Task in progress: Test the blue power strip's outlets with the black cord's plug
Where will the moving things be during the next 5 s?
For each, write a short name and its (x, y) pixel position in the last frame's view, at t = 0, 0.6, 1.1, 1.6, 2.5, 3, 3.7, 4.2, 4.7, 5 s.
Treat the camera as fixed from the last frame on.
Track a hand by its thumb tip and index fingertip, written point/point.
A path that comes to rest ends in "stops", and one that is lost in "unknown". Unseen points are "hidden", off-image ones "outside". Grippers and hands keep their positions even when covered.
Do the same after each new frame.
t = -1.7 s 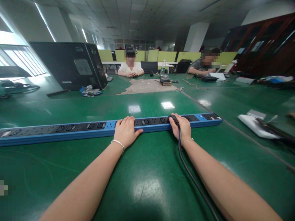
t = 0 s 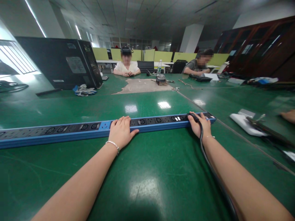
black power cord with plug: (192, 116) (207, 108) (198, 114) (199, 115) (194, 113) (192, 115) (192, 116) (194, 110) (171, 115) (169, 116)
right hand: (189, 117)/(189, 113) (208, 111)/(203, 108) (198, 114)/(196, 112) (198, 116)/(197, 113) (195, 113)/(193, 111) (190, 115)/(189, 113) (190, 116)/(189, 113) (197, 110)/(195, 108) (171, 114)/(170, 112) (167, 115)/(166, 115)

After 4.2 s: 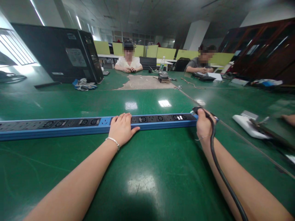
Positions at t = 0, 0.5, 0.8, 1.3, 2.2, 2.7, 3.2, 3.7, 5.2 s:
black power cord with plug: (197, 110) (173, 114) (171, 114) (171, 117) (171, 116) (148, 114) (134, 115) (134, 116) (136, 119)
left hand: (139, 127)/(133, 116) (139, 127)/(133, 116) (139, 127)/(133, 116) (138, 127)/(133, 116) (138, 127)/(132, 116) (138, 128)/(130, 114) (130, 121)/(130, 113) (131, 120)/(132, 110) (136, 121)/(137, 115)
right hand: (200, 110)/(198, 107) (173, 113)/(172, 111) (169, 114)/(168, 113) (169, 117)/(170, 113) (170, 115)/(168, 113) (148, 113)/(146, 112) (131, 114)/(133, 114) (132, 115)/(134, 114) (139, 127)/(138, 115)

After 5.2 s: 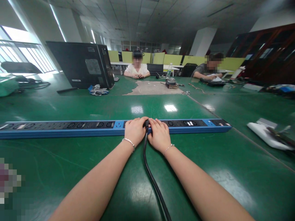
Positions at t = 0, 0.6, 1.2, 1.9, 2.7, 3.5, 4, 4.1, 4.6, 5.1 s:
black power cord with plug: (147, 123) (116, 111) (115, 119) (117, 124) (117, 124) (87, 122) (87, 123) stops
left hand: (147, 125)/(148, 119) (121, 114)/(119, 109) (118, 122)/(118, 117) (121, 126)/(121, 120) (121, 124)/(120, 119) (90, 124)/(91, 118) stops

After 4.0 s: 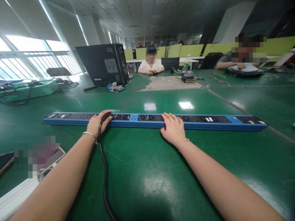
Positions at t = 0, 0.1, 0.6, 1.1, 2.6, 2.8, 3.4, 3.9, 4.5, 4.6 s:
black power cord with plug: (107, 115) (107, 115) (107, 116) (107, 117) (132, 117) (133, 117) (132, 117) (136, 110) (158, 113) (158, 113)
left hand: (111, 117)/(110, 112) (111, 116)/(110, 112) (111, 116)/(112, 112) (111, 117)/(111, 112) (135, 118)/(136, 113) (135, 119)/(136, 113) (135, 119)/(136, 113) (138, 111)/(137, 106) (161, 115)/(158, 112) (162, 115)/(159, 112)

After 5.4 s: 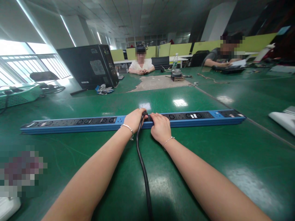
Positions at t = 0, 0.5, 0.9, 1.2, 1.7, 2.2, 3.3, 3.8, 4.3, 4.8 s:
black power cord with plug: (144, 114) (146, 117) (146, 121) (147, 121) (147, 118) (149, 117) (193, 111) (186, 112) (185, 114) (184, 115)
left hand: (147, 116)/(147, 113) (149, 119)/(148, 114) (146, 123)/(146, 112) (143, 122)/(143, 114) (144, 121)/(144, 117) (145, 123)/(143, 114) (150, 127)/(143, 114) stops
right hand: (155, 124)/(150, 115) (154, 125)/(149, 115) (149, 126)/(144, 114) (143, 122)/(143, 116) (144, 118)/(143, 113) (144, 117)/(147, 111) (194, 105)/(187, 106) (184, 110)/(182, 110) (181, 114)/(179, 111) (179, 115)/(179, 109)

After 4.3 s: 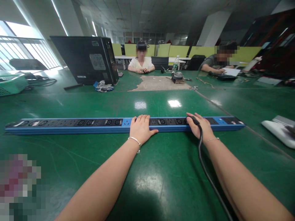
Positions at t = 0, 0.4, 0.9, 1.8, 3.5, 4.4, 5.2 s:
black power cord with plug: (192, 119) (191, 120) (192, 120) hidden hidden (225, 119) (217, 118)

